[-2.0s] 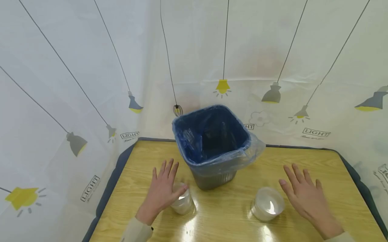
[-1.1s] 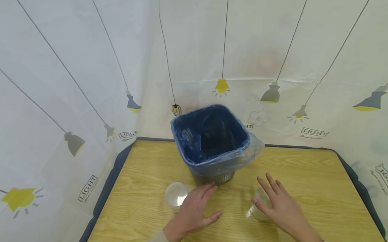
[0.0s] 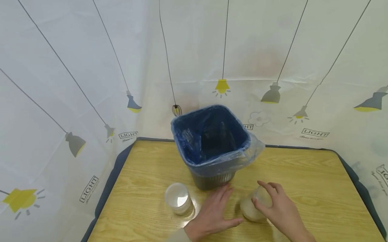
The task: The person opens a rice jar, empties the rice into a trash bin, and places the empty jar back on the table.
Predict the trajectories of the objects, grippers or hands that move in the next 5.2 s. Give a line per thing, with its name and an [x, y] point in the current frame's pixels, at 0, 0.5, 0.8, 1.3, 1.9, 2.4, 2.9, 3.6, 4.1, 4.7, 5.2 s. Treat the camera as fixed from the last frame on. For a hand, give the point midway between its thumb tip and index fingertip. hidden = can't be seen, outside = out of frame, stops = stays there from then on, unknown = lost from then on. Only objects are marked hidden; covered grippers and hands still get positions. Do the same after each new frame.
clear plastic rice jar: [254, 206] [248, 199] [247, 200] [246, 199] [243, 196] [242, 194] [241, 195] [239, 196] [237, 198] [236, 201] [235, 202]
clear round jar lid: [262, 198] [264, 193] [262, 195] [258, 194] [254, 191] [252, 188] [251, 189] [250, 191] [248, 192] [246, 195] [246, 197]
left hand: [236, 199] [240, 199] [244, 197] [245, 196] [241, 190] [242, 189] [242, 190] [241, 192] [240, 193] [239, 194] [239, 196]
right hand: [252, 187] [254, 181] [252, 181] [247, 183] [247, 177] [246, 174] [245, 176] [242, 178] [242, 181] [241, 184] [239, 189]

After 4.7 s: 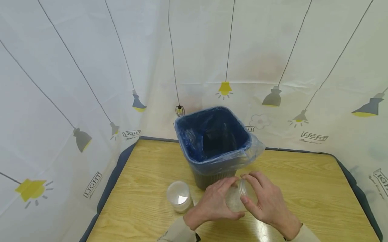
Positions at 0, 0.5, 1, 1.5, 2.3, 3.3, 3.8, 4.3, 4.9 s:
right hand: [241, 182] [240, 187] [238, 190] [239, 178] [237, 182] [237, 187] [241, 177] [238, 178] [238, 182]

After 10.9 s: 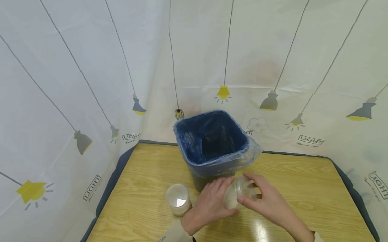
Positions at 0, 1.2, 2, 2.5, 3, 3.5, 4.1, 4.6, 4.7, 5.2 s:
clear round jar lid: [246, 190] [246, 192] [245, 190] [246, 193] [245, 193] [246, 189] [246, 190] [253, 184] [256, 184] [263, 188]
right hand: [239, 182] [239, 186] [238, 183] [237, 186] [238, 185] [240, 178] [239, 182] [249, 178] [251, 178] [256, 181]

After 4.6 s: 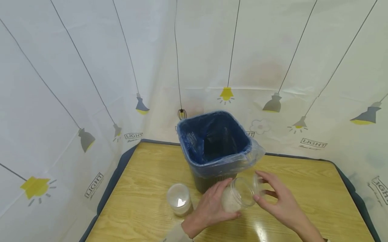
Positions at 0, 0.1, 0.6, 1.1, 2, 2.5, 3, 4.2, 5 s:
clear plastic rice jar: [236, 196] [236, 196] [235, 197] [235, 197] [235, 198] [235, 198] [235, 198] [229, 187] [210, 143]
clear round jar lid: [256, 186] [259, 186] [265, 190] [264, 204] [264, 211] [266, 212] stops
left hand: [234, 193] [234, 193] [233, 193] [233, 193] [233, 194] [233, 194] [233, 194] [228, 184] [209, 144]
right hand: [252, 180] [254, 179] [258, 183] [254, 198] [254, 206] [256, 197] [266, 157] [247, 140] [246, 146]

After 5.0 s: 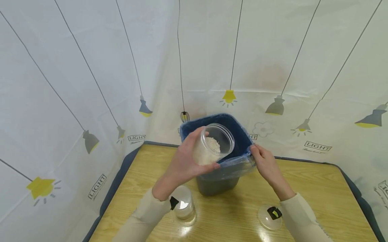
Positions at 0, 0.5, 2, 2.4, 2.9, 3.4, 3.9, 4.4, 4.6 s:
clear plastic rice jar: [212, 145] [203, 136] stops
left hand: [212, 147] [202, 136] stops

